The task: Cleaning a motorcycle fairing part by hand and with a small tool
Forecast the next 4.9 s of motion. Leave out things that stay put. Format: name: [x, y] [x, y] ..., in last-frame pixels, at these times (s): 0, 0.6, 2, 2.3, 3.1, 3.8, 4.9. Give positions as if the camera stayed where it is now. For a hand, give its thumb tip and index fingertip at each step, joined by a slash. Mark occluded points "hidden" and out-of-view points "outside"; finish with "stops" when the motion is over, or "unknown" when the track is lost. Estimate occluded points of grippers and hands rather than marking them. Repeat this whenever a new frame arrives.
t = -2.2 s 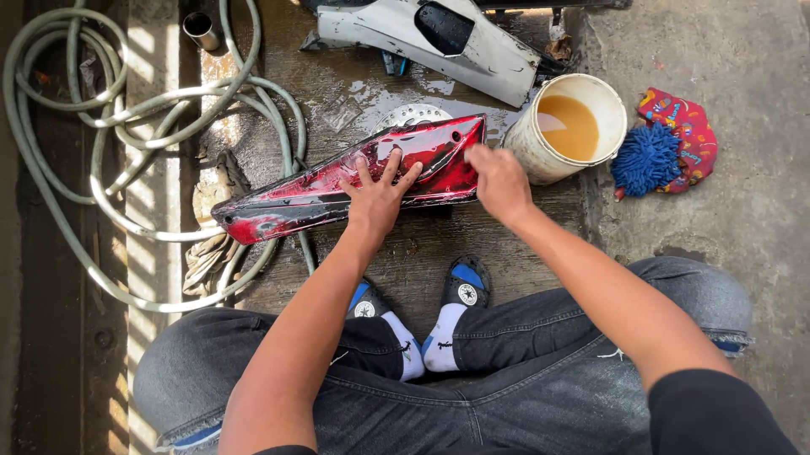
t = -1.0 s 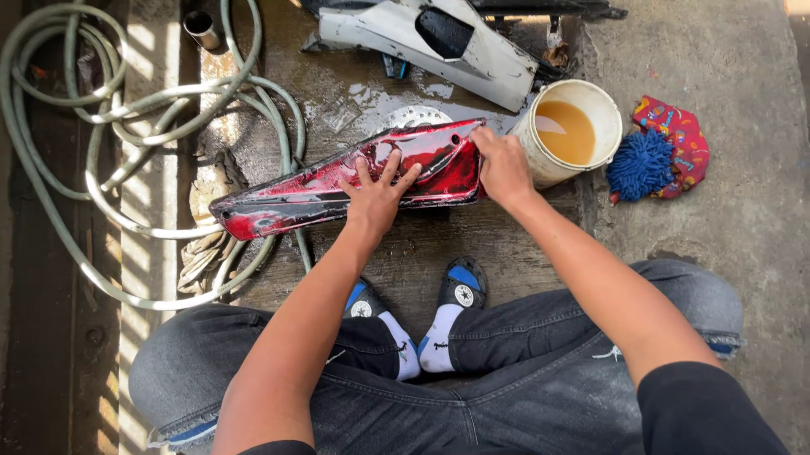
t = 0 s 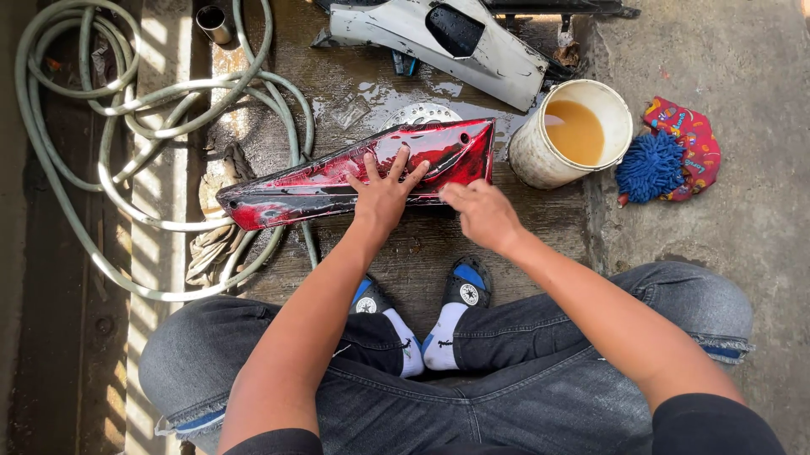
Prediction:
right hand: [466, 209]/[440, 194] [475, 204]/[457, 174] [464, 208]/[466, 164] [459, 209]/[456, 165] [459, 231]/[454, 189] [465, 219]/[470, 173] [447, 183]/[446, 145]

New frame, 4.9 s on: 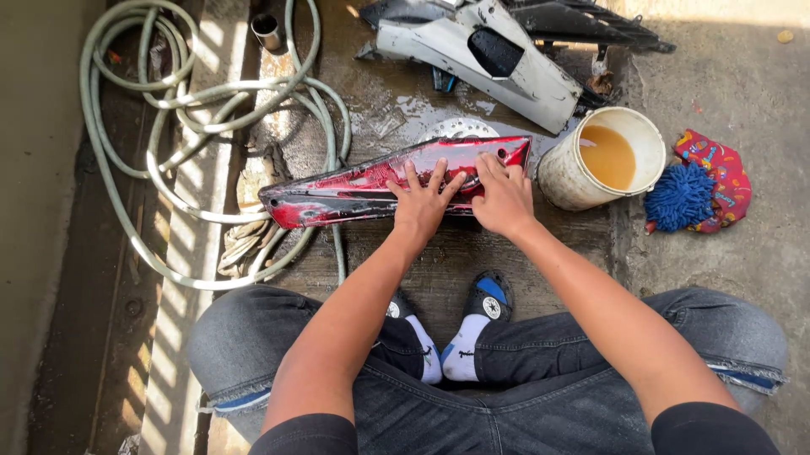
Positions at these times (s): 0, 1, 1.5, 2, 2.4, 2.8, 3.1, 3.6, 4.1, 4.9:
left hand: [433, 200]/[461, 176] [405, 229]/[432, 163] stops
right hand: [479, 200]/[480, 163] [502, 194]/[501, 159] [495, 234]/[490, 198] [486, 239]/[479, 205] [479, 244]/[477, 205] [476, 243]/[474, 205] [444, 240]/[432, 202] [448, 234]/[430, 203] [454, 235]/[430, 207] [459, 239]/[432, 205]

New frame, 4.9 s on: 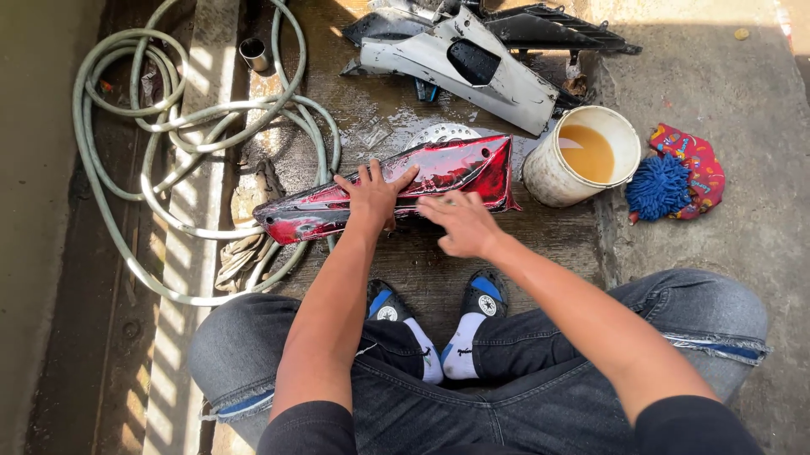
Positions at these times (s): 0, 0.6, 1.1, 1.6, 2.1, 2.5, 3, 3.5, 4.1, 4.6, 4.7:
red motorcycle fairing panel: [396, 190] [396, 188] [396, 188] [396, 188] [398, 187] [400, 188] [403, 190] [400, 188] [403, 189] [416, 182] [416, 181]
left hand: [389, 227]/[411, 165] [389, 228]/[412, 165] [389, 226]/[411, 164] [389, 229]/[411, 165] [391, 228]/[411, 166] [391, 227]/[414, 165] [395, 228]/[418, 165] [400, 229]/[416, 163] [415, 227]/[416, 155] [438, 224]/[413, 155] [437, 222]/[414, 155]
right hand: [446, 235]/[418, 204] [433, 249]/[406, 210] [432, 251]/[406, 210] [436, 240]/[410, 202] [441, 234]/[410, 202] [457, 231]/[422, 207] [467, 232]/[435, 205] [499, 208]/[466, 198] [507, 181]/[484, 146] [482, 198]/[463, 165] [468, 208]/[445, 179]

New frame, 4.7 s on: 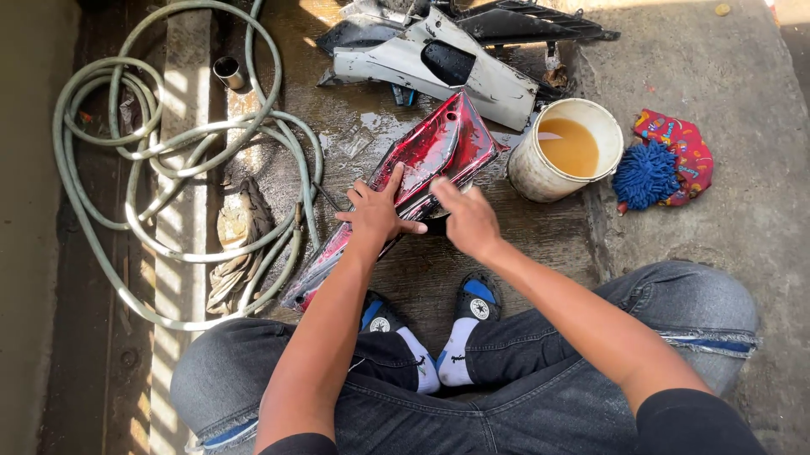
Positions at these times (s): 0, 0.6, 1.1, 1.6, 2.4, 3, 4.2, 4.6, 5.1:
right hand: [455, 213]/[430, 185] [456, 215]/[429, 191] [481, 196]/[458, 169] [500, 189]/[481, 156] [493, 192]/[475, 159] [449, 224]/[421, 201] [446, 221]/[418, 200] [440, 220]/[411, 203] [458, 204]/[432, 179]

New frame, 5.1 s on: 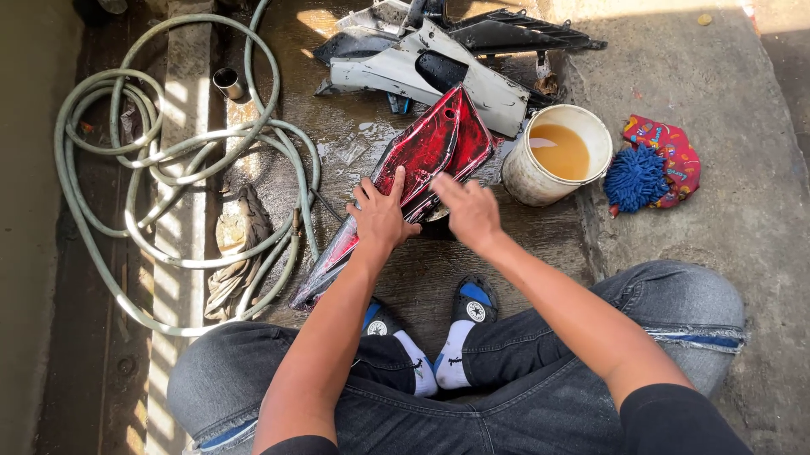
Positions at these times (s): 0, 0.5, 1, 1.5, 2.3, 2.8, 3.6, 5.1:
right hand: [456, 205]/[431, 182] [465, 198]/[447, 172] [459, 209]/[435, 183] [446, 227]/[419, 206] [454, 219]/[428, 196] [444, 226]/[415, 211] [446, 219]/[419, 203] [450, 221]/[423, 201]

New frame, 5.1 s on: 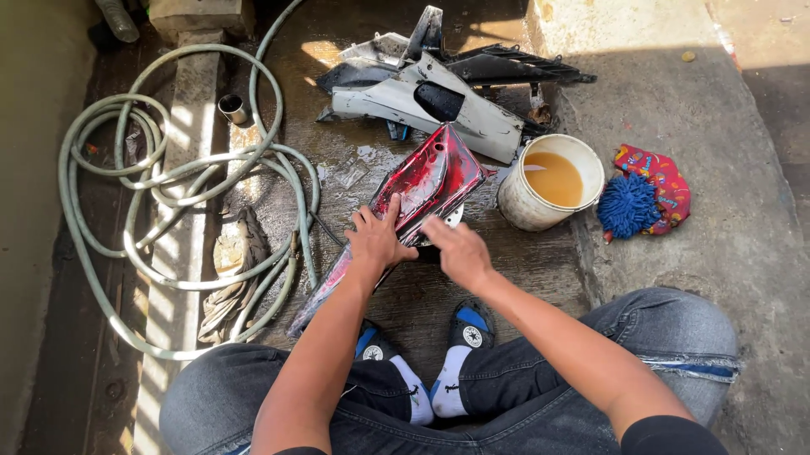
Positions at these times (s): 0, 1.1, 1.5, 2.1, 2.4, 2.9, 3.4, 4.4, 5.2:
right hand: [448, 245]/[421, 226] [462, 222]/[442, 200] [446, 234]/[422, 216] [445, 228]/[421, 213] [436, 250]/[407, 236] [455, 232]/[432, 209] [459, 226]/[440, 203] [453, 227]/[428, 215] [508, 237]/[498, 221]

